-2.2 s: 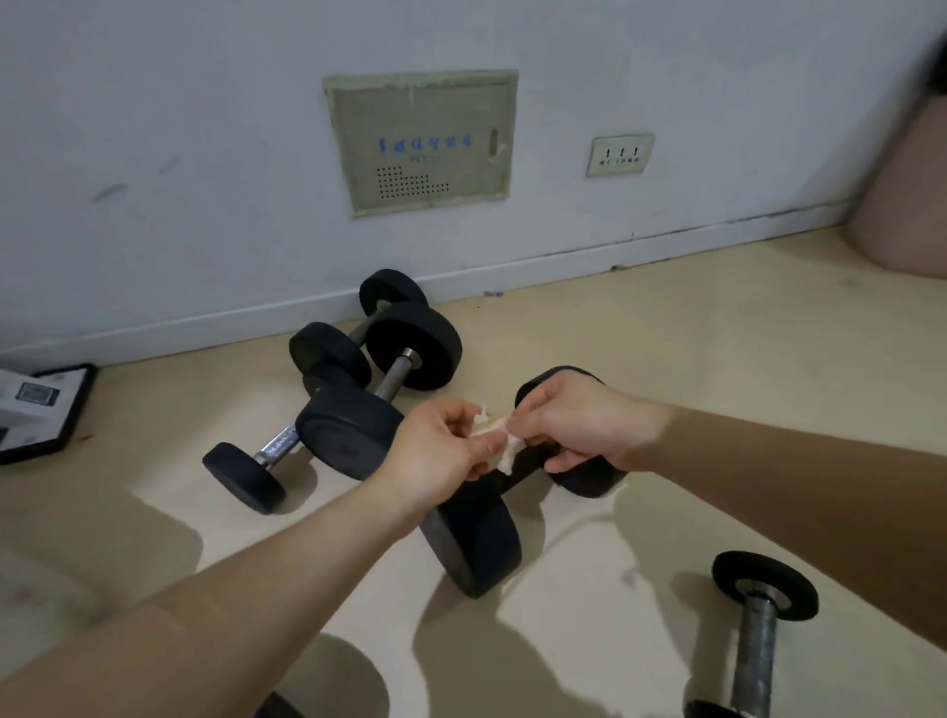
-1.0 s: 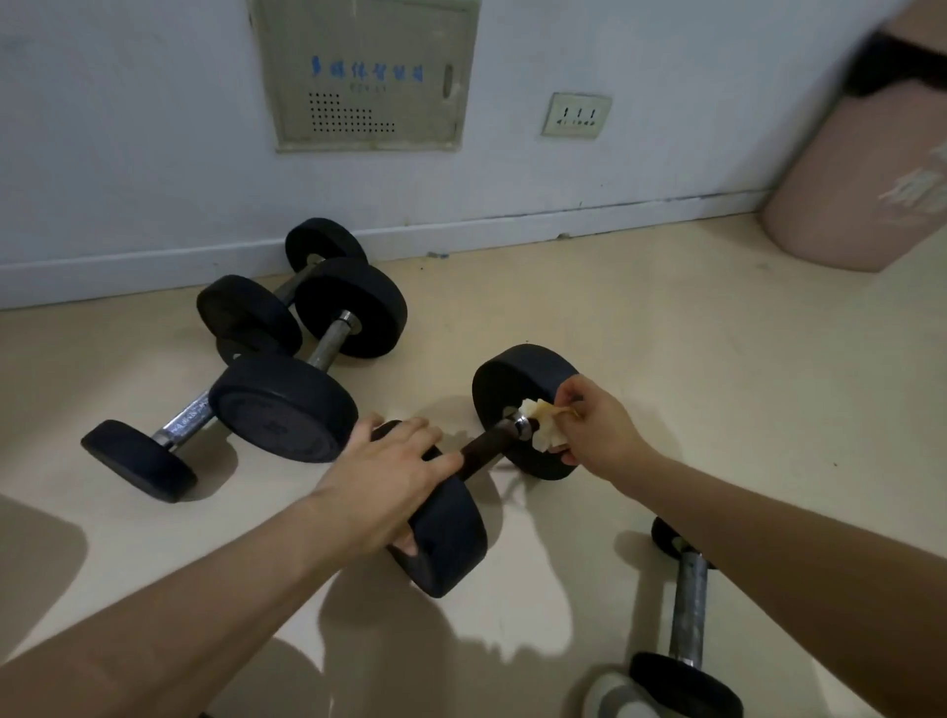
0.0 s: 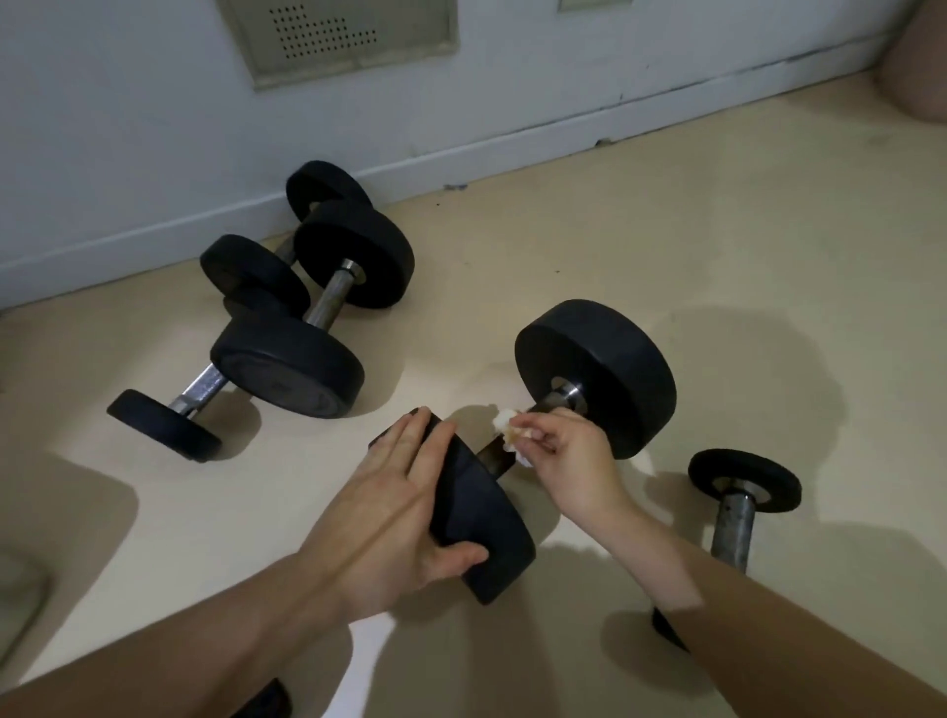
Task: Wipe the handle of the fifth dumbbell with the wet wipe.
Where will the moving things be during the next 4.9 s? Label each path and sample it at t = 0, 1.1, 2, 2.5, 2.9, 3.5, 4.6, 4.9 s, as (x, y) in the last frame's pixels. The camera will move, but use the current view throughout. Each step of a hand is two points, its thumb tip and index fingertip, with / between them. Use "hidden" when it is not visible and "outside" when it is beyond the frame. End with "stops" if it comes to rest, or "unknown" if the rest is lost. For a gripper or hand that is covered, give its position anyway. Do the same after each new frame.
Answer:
stained white wet wipe: (512, 432) (528, 440) (512, 487) (549, 455) (551, 462) (539, 465) (608, 514) (617, 538)
large black dumbbell with dark handle: (525, 437) (529, 441) (546, 457) (557, 467) (532, 468) (554, 484) (601, 525) (607, 537)
small dumbbell with thin black ends: (732, 536) (732, 536) (732, 536) (732, 536) (720, 542) outside stops
left hand: (494, 547)/(455, 405) (503, 570)/(454, 437) (501, 544)/(450, 427) (540, 578)/(516, 493) (719, 640)/(691, 637) (535, 509)/(475, 459) (607, 629)/(543, 481) (590, 551)/(529, 487)
right hand: (516, 442)/(510, 428) (528, 433)/(525, 437) (524, 471)/(521, 479) (565, 444)/(562, 462) (573, 458)/(552, 452) (565, 500)/(548, 479) (625, 528)/(602, 503) (624, 532)/(609, 529)

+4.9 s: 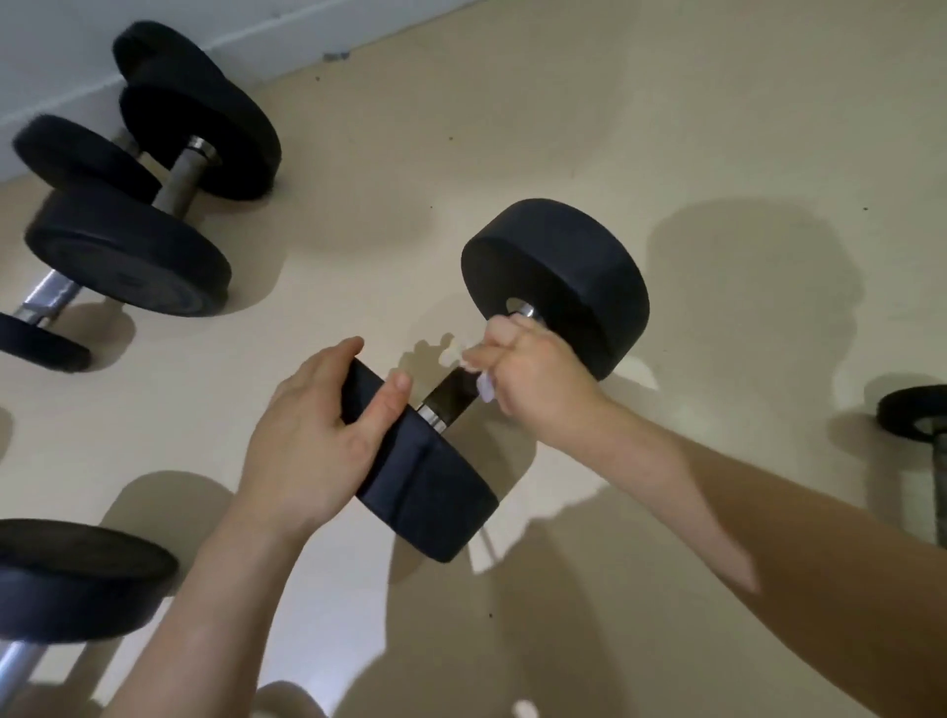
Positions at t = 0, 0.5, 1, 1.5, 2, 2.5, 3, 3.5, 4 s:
stained white wet wipe: (479, 378) (475, 407) (518, 420) (577, 437) (623, 454) (620, 484) (671, 503) (673, 588) (508, 421)
large black dumbbell with dark handle: (468, 378) (540, 415) (606, 457) (640, 528) (698, 606) (752, 691) (756, 704) outside outside
left hand: (404, 368)/(363, 327) (446, 413)/(390, 365) (517, 484)/(425, 417) (602, 569)/(445, 458) (636, 679)/(514, 483) outside/(647, 555) outside/(623, 559) (630, 678)/(653, 612) (455, 390)/(466, 416)
right hand: (486, 370)/(471, 371) (512, 430)/(493, 420) (546, 446)/(527, 426) (589, 468)/(573, 429) (637, 470)/(621, 447) (665, 538)/(640, 507) (668, 502)/(634, 480) (654, 544)/(637, 557) (527, 354)/(478, 405)

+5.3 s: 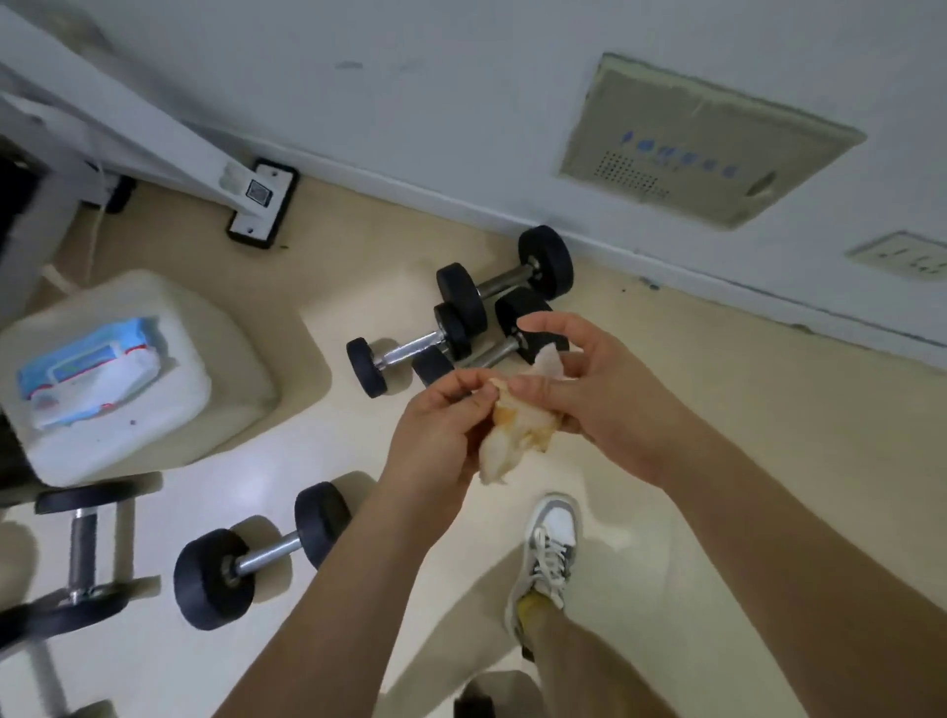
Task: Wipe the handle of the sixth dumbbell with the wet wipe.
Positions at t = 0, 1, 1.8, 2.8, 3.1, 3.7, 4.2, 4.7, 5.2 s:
stained white wet wipe: (516, 423) (577, 358) (543, 380) (513, 380) (498, 388) (501, 407) (513, 400) (541, 398) (534, 434)
thick black dumbbell with rusty handle: (493, 354) (493, 354) (493, 360) (522, 394) (521, 388) (520, 390) (523, 394) (536, 398) (549, 411)
left hand: (490, 397)/(508, 392) (554, 376)/(558, 359) (476, 386)/(464, 378) (534, 444)/(483, 391) (528, 437)/(476, 382) (526, 434)/(473, 382) (525, 435)/(472, 400) (542, 438)/(492, 425) (538, 457)/(504, 449)
right hand: (506, 385)/(514, 330) (582, 330)/(568, 331) (557, 366)/(551, 369) (527, 389)/(519, 383) (514, 398)/(506, 394) (503, 414)/(504, 408) (513, 397)/(511, 397) (529, 398)/(533, 396) (523, 429)/(527, 431)

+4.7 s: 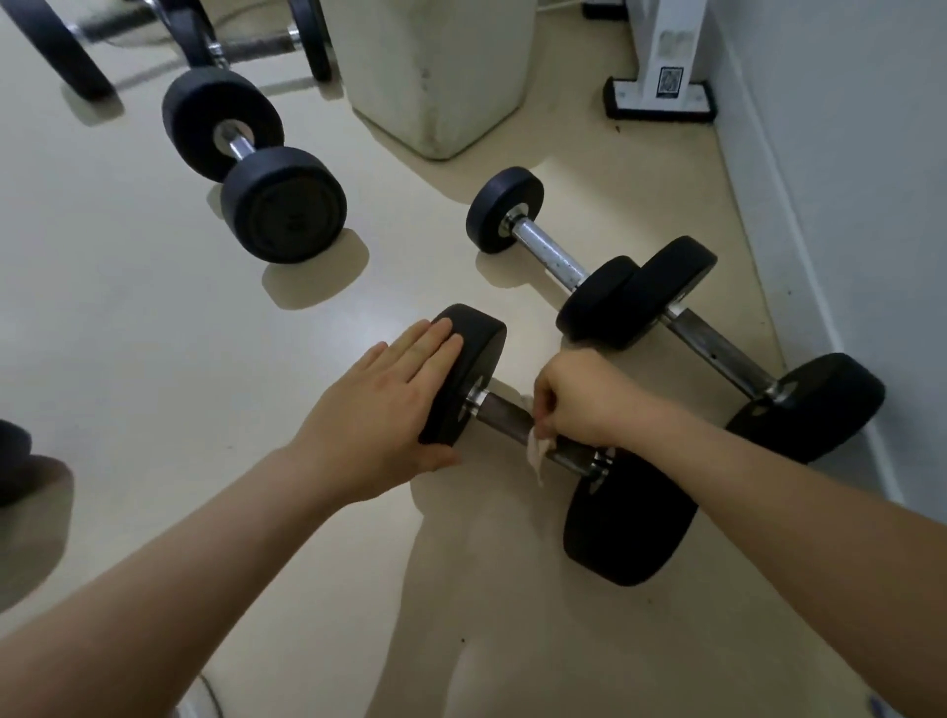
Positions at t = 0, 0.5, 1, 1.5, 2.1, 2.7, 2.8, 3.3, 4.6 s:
stained white wet wipe: (539, 447) (468, 450) (487, 517) (469, 525) (467, 592) (410, 592) (448, 620) (445, 622) hidden
thick black dumbbell with rusty handle: (536, 435) (519, 470) (480, 531) (452, 540) (451, 575) (440, 613) (438, 619) (437, 632) (433, 636)
left hand: (463, 450)/(462, 326) (422, 440)/(424, 358) (407, 506)/(358, 469) (396, 479)/(373, 392) (360, 539)/(367, 443) (320, 611)/(353, 483) (301, 632)/(340, 499) (423, 649)/(470, 591) (468, 710)/(501, 668)
right hand: (533, 428)/(539, 426) (471, 427)/(470, 431) (492, 492)/(490, 497) (473, 519)/(475, 508) (481, 552)/(478, 543) (442, 571)/(442, 584) (476, 597)/(473, 612) (511, 595)/(475, 543) (602, 630)/(584, 601)

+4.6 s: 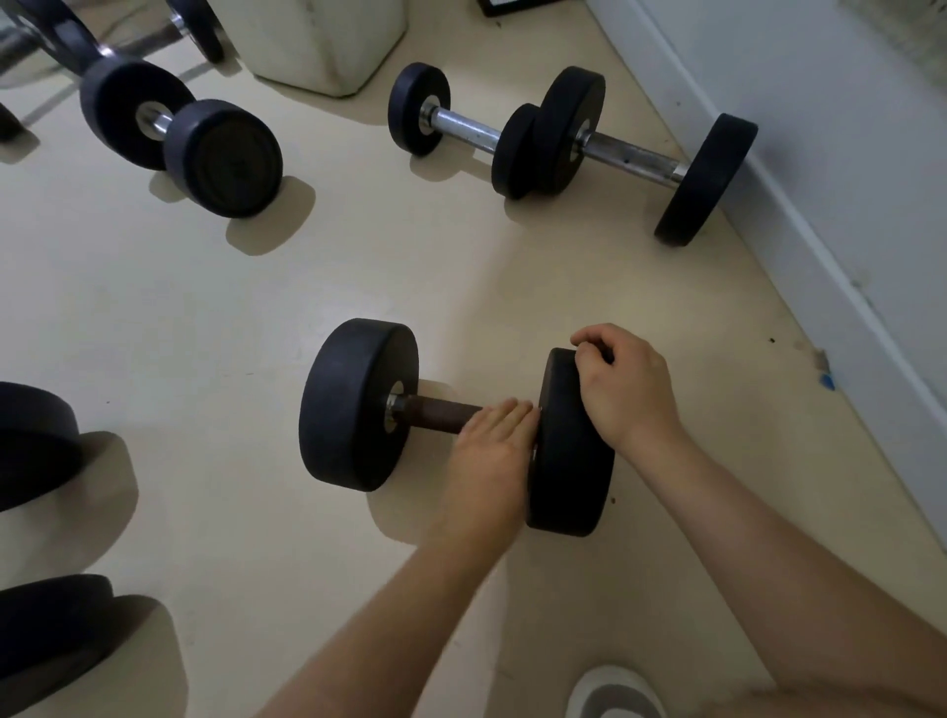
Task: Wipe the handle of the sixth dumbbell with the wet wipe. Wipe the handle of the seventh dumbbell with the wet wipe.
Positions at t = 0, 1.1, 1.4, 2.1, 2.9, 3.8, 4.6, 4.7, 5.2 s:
stained white wet wipe: hidden hidden (507, 485) (495, 361) (478, 184) (650, 142) (605, 167) (590, 156) (589, 165)
thick black dumbbell with rusty handle: (466, 420) (458, 440) (457, 456) (458, 443) (457, 430) (585, 397) stops
medium black dumbbell with steel handle: (632, 158) (632, 158) (632, 158) (632, 158) (632, 158) (629, 159) (617, 191) stops
left hand: (510, 460)/(526, 422) (507, 467)/(525, 442) (488, 456)/(483, 469) (503, 463)/(522, 451) (474, 166)/(477, 169) (566, 154)/(579, 118) (505, 195)/(537, 151) (503, 191)/(530, 161) (501, 189)/(533, 142)
right hand: (585, 341)/(569, 336) (578, 389)/(571, 360) (574, 425)/(559, 380) (568, 389)/(556, 364) (557, 326)/(543, 332) (662, 140)/(658, 140) (613, 170)/(607, 165) (597, 162)/(592, 161) (593, 179)/(592, 168)

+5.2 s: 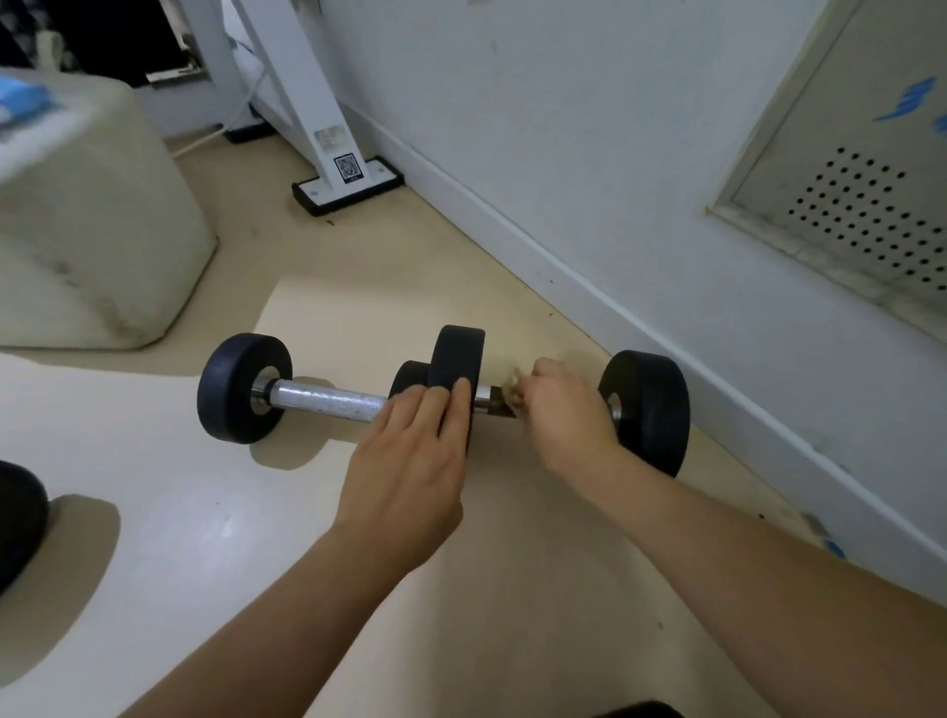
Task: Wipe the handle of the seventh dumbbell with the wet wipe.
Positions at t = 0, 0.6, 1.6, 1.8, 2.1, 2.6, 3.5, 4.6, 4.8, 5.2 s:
stained white wet wipe: (512, 391) (491, 406) (578, 474) (598, 500) (546, 531) (522, 554) outside outside outside outside
thick black dumbbell with rusty handle: (641, 711) (641, 711) (641, 711) (641, 711) (641, 711) outside outside stops
medium black dumbbell with steel handle: (542, 406) (540, 430) (536, 484) (542, 500) (539, 559) (530, 560) outside outside outside outside
left hand: (428, 474)/(448, 398) (421, 500)/(444, 440) (448, 507)/(459, 423) (462, 515)/(452, 483) (460, 577)/(436, 491) (681, 716)/outside outside outside outside outside
right hand: (525, 407)/(516, 392) (508, 412)/(495, 410) (575, 468)/(584, 476) (587, 488)/(588, 493) (545, 529)/(543, 534) (527, 555)/(514, 548) outside outside outside outside

